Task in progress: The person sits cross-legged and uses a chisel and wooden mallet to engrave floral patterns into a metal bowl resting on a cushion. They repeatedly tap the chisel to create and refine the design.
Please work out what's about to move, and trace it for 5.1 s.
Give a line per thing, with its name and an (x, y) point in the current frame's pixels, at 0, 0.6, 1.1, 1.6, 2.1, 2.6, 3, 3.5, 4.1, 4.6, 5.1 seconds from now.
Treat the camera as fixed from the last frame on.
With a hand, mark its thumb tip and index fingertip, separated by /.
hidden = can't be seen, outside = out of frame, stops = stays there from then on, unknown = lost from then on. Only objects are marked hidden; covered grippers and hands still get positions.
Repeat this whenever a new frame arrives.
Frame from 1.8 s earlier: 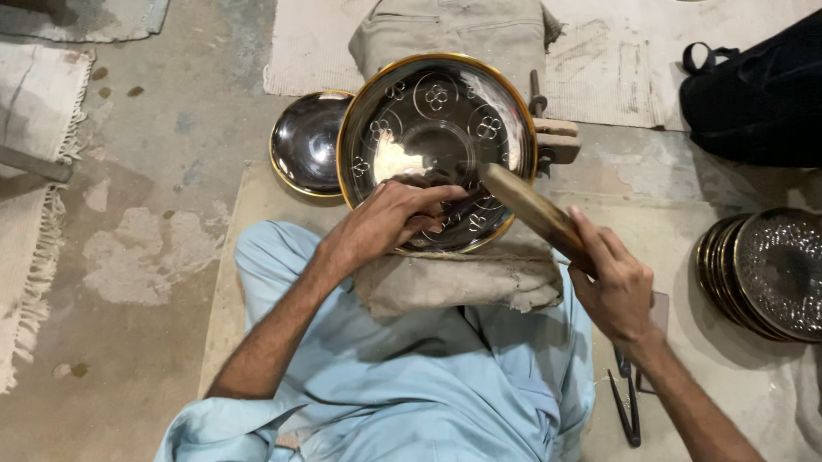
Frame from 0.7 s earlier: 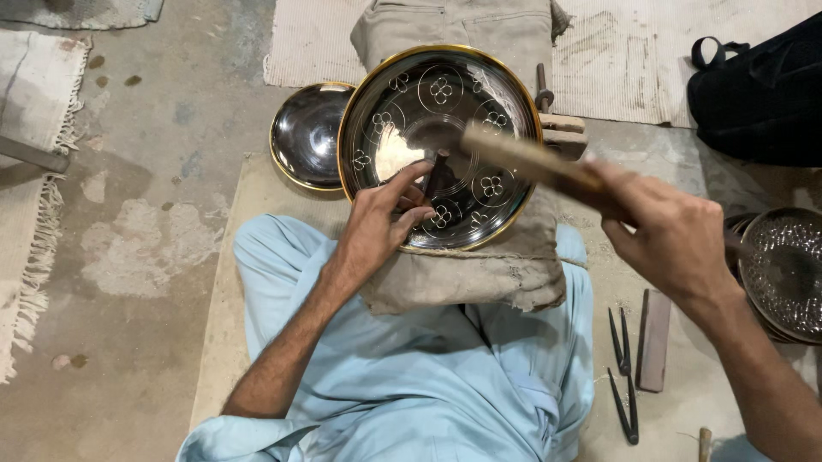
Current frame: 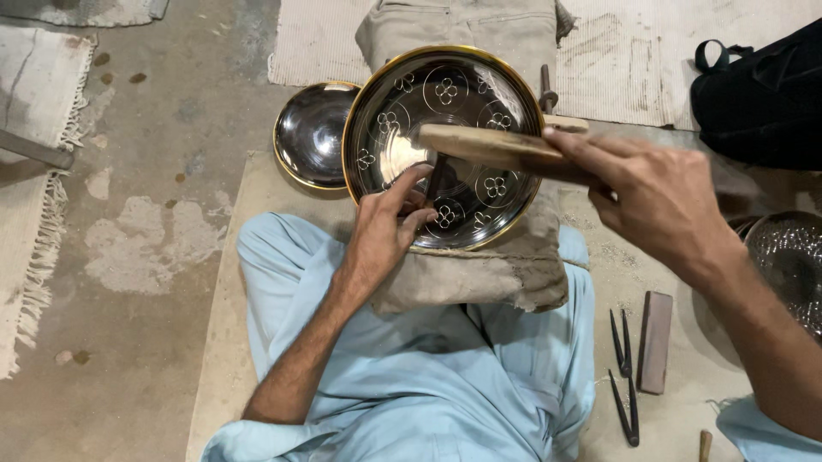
long wooden mallet: (575, 162) (557, 123) (576, 142) (559, 127) (559, 123) (570, 137) (578, 194) (608, 263) (589, 199) (567, 120) (588, 132)
small dark metal chisel: (434, 180) (420, 176) (422, 174) (424, 177) (432, 177) (441, 180) (455, 185) (465, 219) (429, 177) (429, 176) (422, 176)
left hand: (433, 214)/(430, 168) (425, 211)/(416, 168) (433, 209)/(416, 165) (434, 210)/(420, 167) (438, 210)/(427, 167) (440, 215)/(436, 169) (444, 217)/(456, 174) (442, 237)/(484, 212) (436, 213)/(424, 167) (437, 212)/(424, 168) (439, 210)/(417, 169)
right hand: (591, 182)/(556, 142) (576, 152)/(547, 93) (598, 162)/(545, 116) (586, 169)/(555, 116) (574, 173)/(570, 99) (591, 193)/(586, 131) (591, 236)/(590, 177) (585, 276)/(625, 237) (608, 230)/(602, 181) (602, 159)/(579, 93) (597, 141)/(558, 99)

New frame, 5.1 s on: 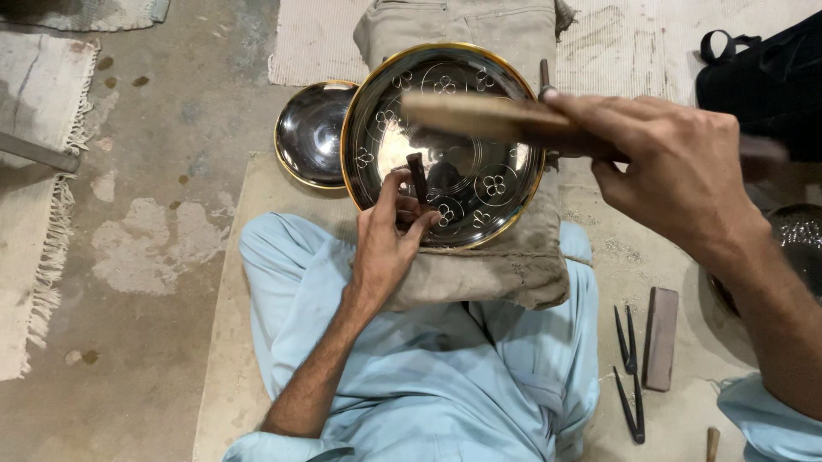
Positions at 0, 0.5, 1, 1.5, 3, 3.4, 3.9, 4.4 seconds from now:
long wooden mallet: (584, 133) (595, 147) (589, 183) (593, 240) (578, 169) (575, 202) (585, 267) (603, 314)
small dark metal chisel: (419, 180) (428, 179) (446, 187) (459, 200) (439, 186) (448, 191) (465, 215) (443, 175)
left hand: (437, 214)/(413, 173) (437, 216)/(424, 172) (436, 225)/(450, 177) (437, 232)/(469, 192) (439, 220)/(437, 173) (437, 221)/(449, 175) (438, 238)/(475, 202) (437, 198)/(447, 154)
right hand: (595, 143)/(553, 101) (606, 165)/(557, 128) (605, 240)/(607, 163) (589, 285)/(603, 231) (610, 200)/(573, 139) (601, 245)/(590, 190) (573, 301)/(604, 241) (572, 341)/(618, 296)

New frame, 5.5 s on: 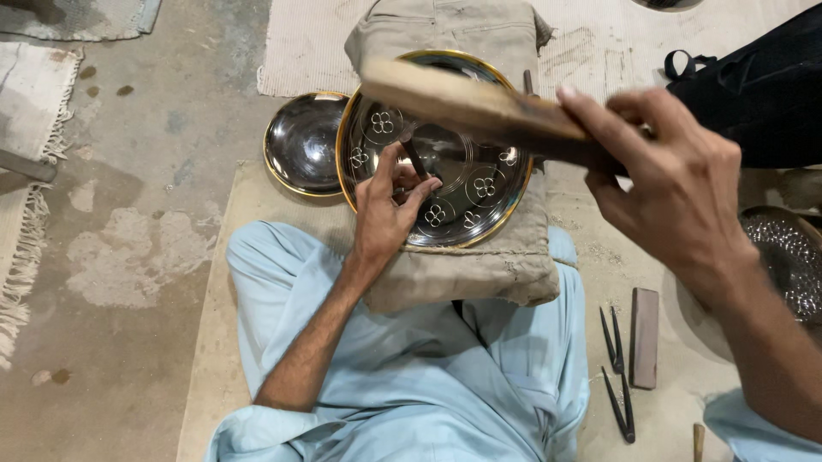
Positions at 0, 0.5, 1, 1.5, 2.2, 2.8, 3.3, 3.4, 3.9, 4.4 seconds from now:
long wooden mallet: (546, 128) (561, 110) (563, 122) (596, 169) (577, 220) (589, 179) (573, 129) (566, 135) (543, 110) (533, 106)
small dark metal chisel: (416, 162) (424, 154) (441, 156) (464, 164) (484, 191) (454, 156) (444, 153) (438, 155) (419, 154) (416, 156)
left hand: (438, 182)/(414, 143) (440, 180)/(419, 137) (443, 185)/(437, 139) (454, 195)/(466, 148) (461, 211)/(495, 180) (442, 189)/(453, 143) (438, 187)/(439, 140) (435, 184)/(434, 136) (431, 182)/(416, 139) (430, 183)/(409, 140)
right hand: (592, 161)/(573, 98) (587, 129)/(551, 83) (606, 158)/(586, 92) (597, 205)/(607, 133) (577, 254)/(595, 223) (590, 229)/(611, 177) (592, 189)/(587, 115) (597, 170)/(569, 112) (560, 124)/(515, 78) (558, 146)/(518, 76)

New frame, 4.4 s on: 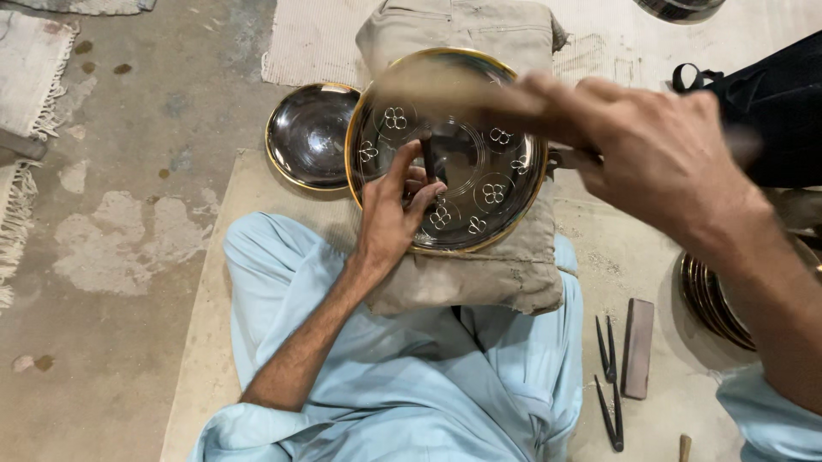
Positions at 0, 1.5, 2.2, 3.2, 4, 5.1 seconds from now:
long wooden mallet: (552, 115) (568, 196) (604, 201) (620, 144) (579, 107) (514, 116)
small dark metal chisel: (429, 158) (475, 183) (471, 163) (481, 171) (463, 156) (412, 167)
left hand: (441, 185)/(424, 141) (461, 209)/(483, 167) (457, 197)/(473, 152) (459, 200)/(481, 155) (446, 191)/(455, 146) (432, 189)/(409, 156)
right hand: (575, 156)/(540, 84) (587, 241)/(590, 199) (586, 256)/(611, 220) (592, 208)/(614, 182) (577, 179)/(586, 128) (540, 147)/(505, 76)

